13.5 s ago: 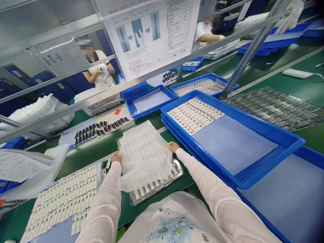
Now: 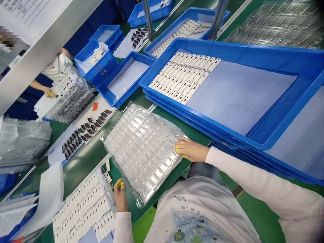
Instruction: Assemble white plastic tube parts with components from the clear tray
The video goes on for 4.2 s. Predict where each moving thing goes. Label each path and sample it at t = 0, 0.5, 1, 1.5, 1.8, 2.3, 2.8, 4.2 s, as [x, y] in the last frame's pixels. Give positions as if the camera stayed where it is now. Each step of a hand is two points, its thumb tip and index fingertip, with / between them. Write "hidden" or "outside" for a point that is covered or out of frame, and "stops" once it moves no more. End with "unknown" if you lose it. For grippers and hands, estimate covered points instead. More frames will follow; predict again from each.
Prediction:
clear plastic compartment tray: [143, 150] [142, 152] [137, 157] [139, 158] [139, 158] [140, 157] [148, 159] [145, 149]
left hand: [124, 179]/[124, 176] [135, 185]/[134, 182] [135, 179]/[135, 176] [134, 181]/[135, 178] [134, 181]/[136, 179] [135, 175]/[133, 171] [142, 176]/[140, 172] [175, 166]/[169, 160]
right hand: [181, 153]/[179, 156] [179, 154]/[178, 155] [176, 152]/[175, 152] [183, 156]/[180, 155] [183, 158]/[179, 157] [174, 139]/[174, 134] [186, 141]/[186, 134] unknown

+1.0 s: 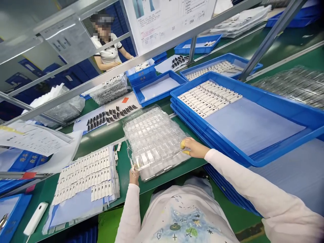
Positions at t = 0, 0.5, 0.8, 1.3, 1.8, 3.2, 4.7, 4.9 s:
clear plastic compartment tray: [154, 140] [154, 144] [154, 144] [154, 145] [161, 147] [163, 136] stops
blue tray of white parts: [238, 113] [238, 113] [238, 113] [238, 113] [238, 113] hidden [248, 117] [248, 117]
white plastic tube shell: hidden hidden hidden hidden hidden hidden [231, 102] [212, 122]
left hand: [140, 163]/[140, 162] [137, 165]/[138, 165] [137, 166]/[138, 166] [140, 161]/[139, 159] [146, 163]/[144, 162] [178, 164]/[175, 159] [182, 148]/[181, 147] [184, 143]/[183, 138]
right hand: [184, 152]/[183, 151] [188, 160]/[185, 158] [187, 162]/[183, 160] [184, 145]/[185, 142] [194, 148]/[196, 144] unknown

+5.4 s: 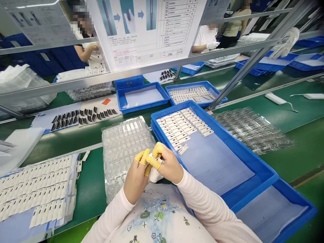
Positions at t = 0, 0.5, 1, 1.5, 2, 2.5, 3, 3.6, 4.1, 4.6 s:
white plastic tube shell: [151, 172] [148, 172] [146, 178] [147, 201] [145, 197] [139, 185] [139, 184] [141, 182] [142, 181] [142, 173]
white plastic tube shell: [157, 173] [153, 176] [153, 177] [155, 201] [153, 197] [149, 181] [151, 183] [153, 181] [153, 178] [152, 171]
left hand: [149, 164]/[149, 151] [152, 182]/[156, 163] [151, 190]/[152, 171] [147, 198]/[154, 186] [146, 198]/[151, 182] [139, 185]/[140, 176] [138, 180]/[143, 171] [136, 178]/[139, 172] [139, 176]/[139, 165] [135, 170]/[137, 158]
right hand: [147, 157]/[156, 161] [149, 157]/[154, 157] [148, 186]/[149, 164] [143, 216]/[133, 192] [146, 204]/[136, 186] [149, 173]/[151, 176] [152, 165]/[152, 174] [153, 162]/[152, 169] [150, 164]/[145, 166] [147, 159]/[145, 165]

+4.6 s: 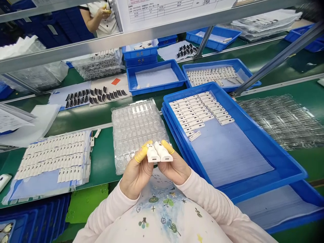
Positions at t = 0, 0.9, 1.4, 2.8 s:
white plastic tube shell: [152, 153] [158, 152] [160, 152] hidden
white plastic tube shell: [164, 152] [168, 146] [167, 150] hidden
left hand: [145, 150]/[148, 138] [157, 146]/[156, 144] [163, 151]/[160, 145] [120, 152]/[115, 149]
right hand: [160, 140]/[156, 145] [167, 148]/[165, 143] [167, 149]/[164, 145] [200, 128]/[202, 127]

